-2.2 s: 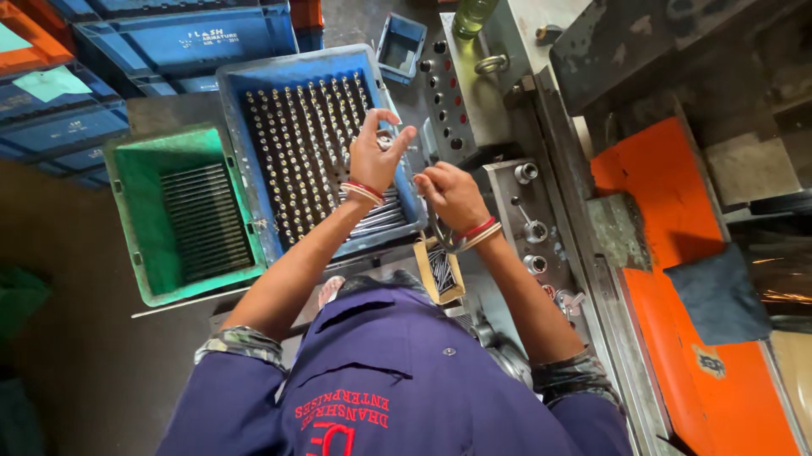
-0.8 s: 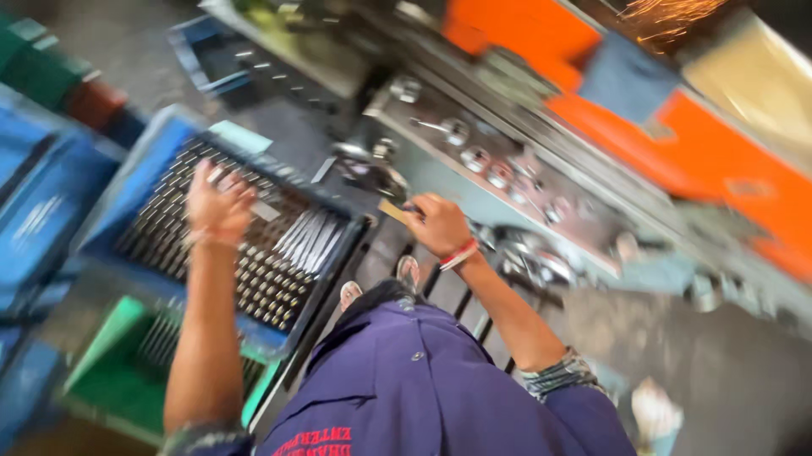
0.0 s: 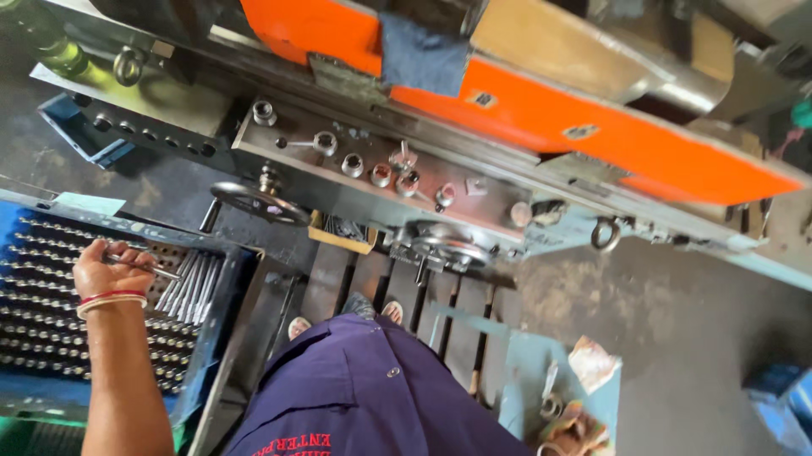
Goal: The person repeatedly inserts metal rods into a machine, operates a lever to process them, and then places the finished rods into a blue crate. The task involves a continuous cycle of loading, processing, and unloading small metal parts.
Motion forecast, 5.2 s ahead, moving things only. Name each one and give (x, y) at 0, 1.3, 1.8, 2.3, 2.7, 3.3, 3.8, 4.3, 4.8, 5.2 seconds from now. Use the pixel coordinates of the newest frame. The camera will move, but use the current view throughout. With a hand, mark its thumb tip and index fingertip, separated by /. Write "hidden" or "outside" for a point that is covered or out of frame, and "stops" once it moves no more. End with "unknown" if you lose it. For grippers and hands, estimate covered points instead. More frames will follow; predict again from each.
steel rod: (143, 266) (117, 271) (255, 141) outside outside outside outside outside outside outside
metal drive dog clamp: (112, 255) (88, 256) hidden hidden hidden hidden hidden hidden hidden hidden
long tailstock lever: hidden (752, 33) (752, 33) (747, 43) (743, 50) (746, 62) (742, 69) (750, 66) (748, 62) (737, 51)
left hand: (96, 224)/(105, 233) (69, 225)/(66, 230) (83, 35)/(79, 33) outside outside outside outside outside outside outside
right hand: (571, 401)/(588, 410) (577, 397)/(580, 401) (613, 333)/(606, 330) unknown

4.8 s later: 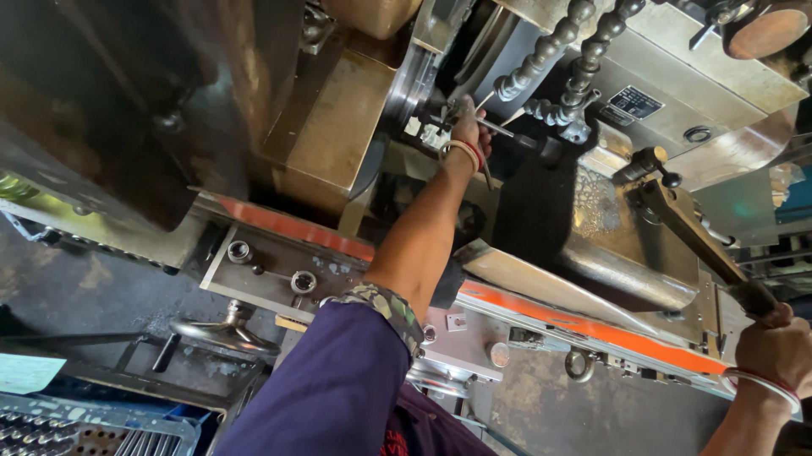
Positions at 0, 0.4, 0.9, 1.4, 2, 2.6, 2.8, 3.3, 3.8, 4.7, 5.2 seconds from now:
steel rod: (485, 167) (480, 172) (485, 177) (480, 130) (484, 123) (463, 144) (451, 156) hidden hidden hidden hidden
steel rod: (491, 127) (486, 126) (476, 128) (465, 130) (473, 128) (491, 166) (401, 139) (43, 337) outside outside hidden
metal drive dog clamp: (454, 110) (454, 105) (439, 142) (438, 125) (440, 125) (474, 124) (388, 143) (52, 330) outside (68, 448) hidden
long tailstock lever: (702, 241) (694, 243) (709, 240) (714, 243) (703, 251) (661, 235) hidden hidden hidden hidden hidden
small hex key: hidden hidden hidden hidden (753, 337) hidden hidden hidden (73, 404) hidden hidden
left hand: (470, 80)/(494, 100) (465, 83)/(467, 89) (466, 115)/(465, 122) (457, 92)/(458, 92) (451, 95)/(456, 94) (508, 133)/(511, 107) (398, 157)/(402, 126) (58, 301)/(76, 317) outside/(5, 396) outside outside
right hand: (785, 317)/(773, 336) (771, 321)/(763, 342) (753, 304)/(774, 316) (764, 297)/(783, 315) (773, 329)/(772, 345) (516, 339)/(518, 335) (307, 318)/(309, 299) (189, 324)/(197, 314) (67, 357)/(89, 381) (114, 431)/(109, 429) (171, 442)/(167, 436)

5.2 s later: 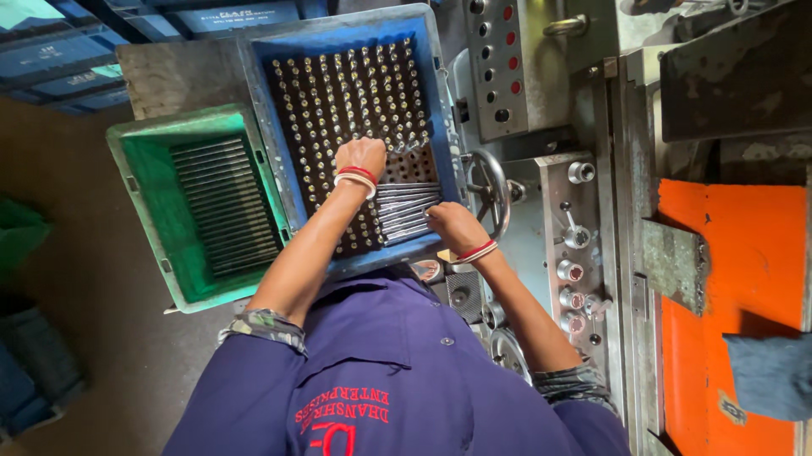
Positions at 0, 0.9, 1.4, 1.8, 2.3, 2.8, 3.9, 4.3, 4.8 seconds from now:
steel rod: hidden (431, 170) (455, 167) (412, 223) (463, 185) (351, 173) (299, 228) (314, 207) (377, 143)
metal drive dog clamp: hidden hidden (467, 189) (485, 208) (472, 195) (356, 137) (282, 193) (301, 170) (380, 101)
small hex key: hidden hidden (474, 218) (486, 225) (472, 223) hidden hidden hidden (470, 380)
left hand: (378, 146)/(375, 152) (423, 130)/(428, 139) (489, 165)/(469, 172) (490, 188)/(472, 205) (506, 193)/(482, 207) (366, 105)/(364, 112) (288, 178)/(292, 176) (303, 151)/(310, 152) (391, 78)/(390, 76)
right hand: (427, 222)/(428, 216) (447, 192)/(458, 199) (478, 229)/(479, 229) (486, 241)/(495, 232) (482, 238)/(483, 273) (507, 350)/(491, 367) outside (477, 431)/(458, 442) (468, 369)/(470, 375)

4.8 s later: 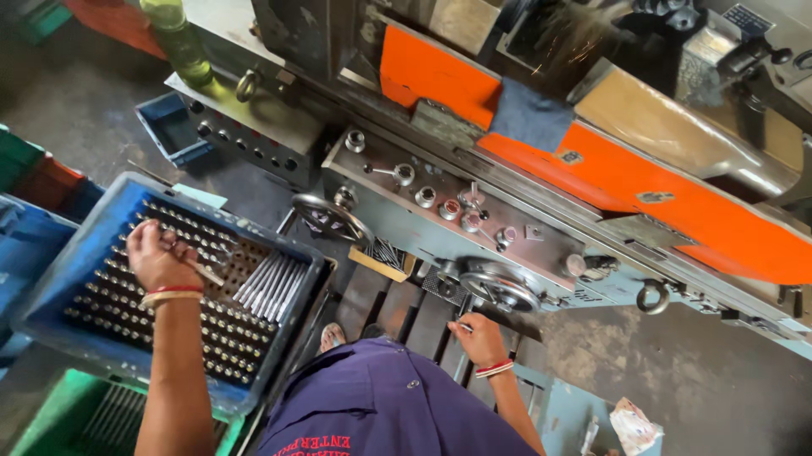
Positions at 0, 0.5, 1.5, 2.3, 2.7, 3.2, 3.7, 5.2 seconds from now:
steel rod: hidden hidden hidden (590, 25) (589, 31) (597, 31) (594, 33) (574, 38)
steel rod: (197, 265) hidden hidden (582, 87) (584, 80) (585, 79) (585, 75) (590, 33)
metal drive dog clamp: hidden hidden hidden (569, 7) (569, 7) (569, 7) (563, 13) (547, 28)
metal drive dog clamp: (162, 241) hidden hidden hidden hidden hidden hidden (564, 20)
long tailstock lever: (784, 104) (784, 104) (808, 123) outside outside (811, 139) outside hidden
small hex key: (463, 327) hidden hidden hidden hidden outside hidden hidden
left hand: (150, 222)/(148, 221) (306, 26)/(309, 24) (603, 55)/(599, 63) (599, 2)/(598, 19) outside/(596, 11) outside/(587, 24) outside/(596, 10) (567, 7)/(561, 7)
right hand: (452, 322)/(460, 324) (638, 269)/(647, 267) outside outside outside outside outside unknown

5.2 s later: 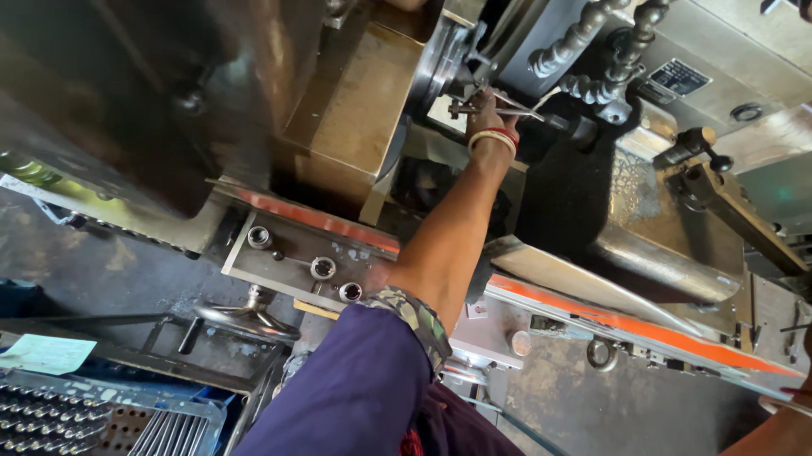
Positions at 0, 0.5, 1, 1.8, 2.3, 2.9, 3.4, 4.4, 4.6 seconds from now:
steel rod: (497, 111) (503, 114) (495, 118) (261, 248) (43, 370) (51, 445) outside hidden hidden
metal drive dog clamp: (464, 108) (464, 108) (463, 105) (241, 246) (43, 372) (78, 388) hidden hidden hidden
left hand: (486, 77)/(480, 74) (479, 71)/(483, 70) (487, 113)/(491, 93) (128, 236)/(131, 230) (51, 334)/(76, 350) (28, 379)/(52, 393) (84, 428)/(67, 447) (83, 420)/(77, 438) outside

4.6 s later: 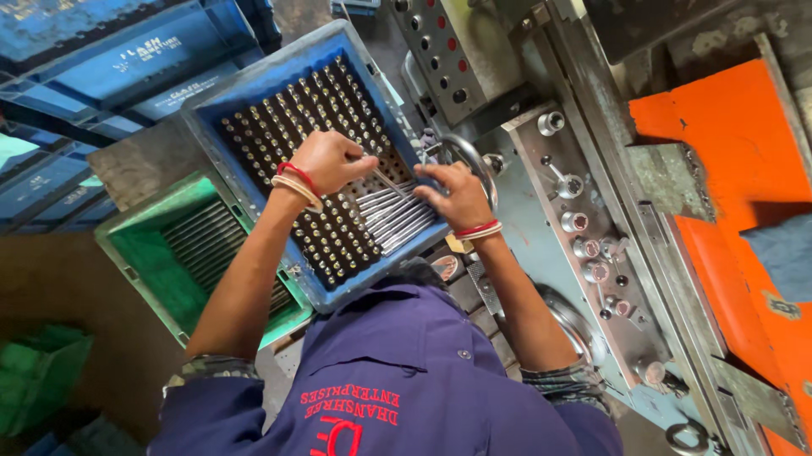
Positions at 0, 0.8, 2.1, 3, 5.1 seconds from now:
steel rod: (384, 180) (401, 149) (387, 171) outside hidden
metal drive dog clamp: hidden (423, 148) (401, 126) hidden hidden
left hand: (379, 161)/(362, 164) (408, 131)/(413, 138) (397, 107)/(404, 114) outside outside
right hand: (418, 192)/(420, 172) (421, 205)/(435, 196) (490, 215)/(496, 241) outside unknown

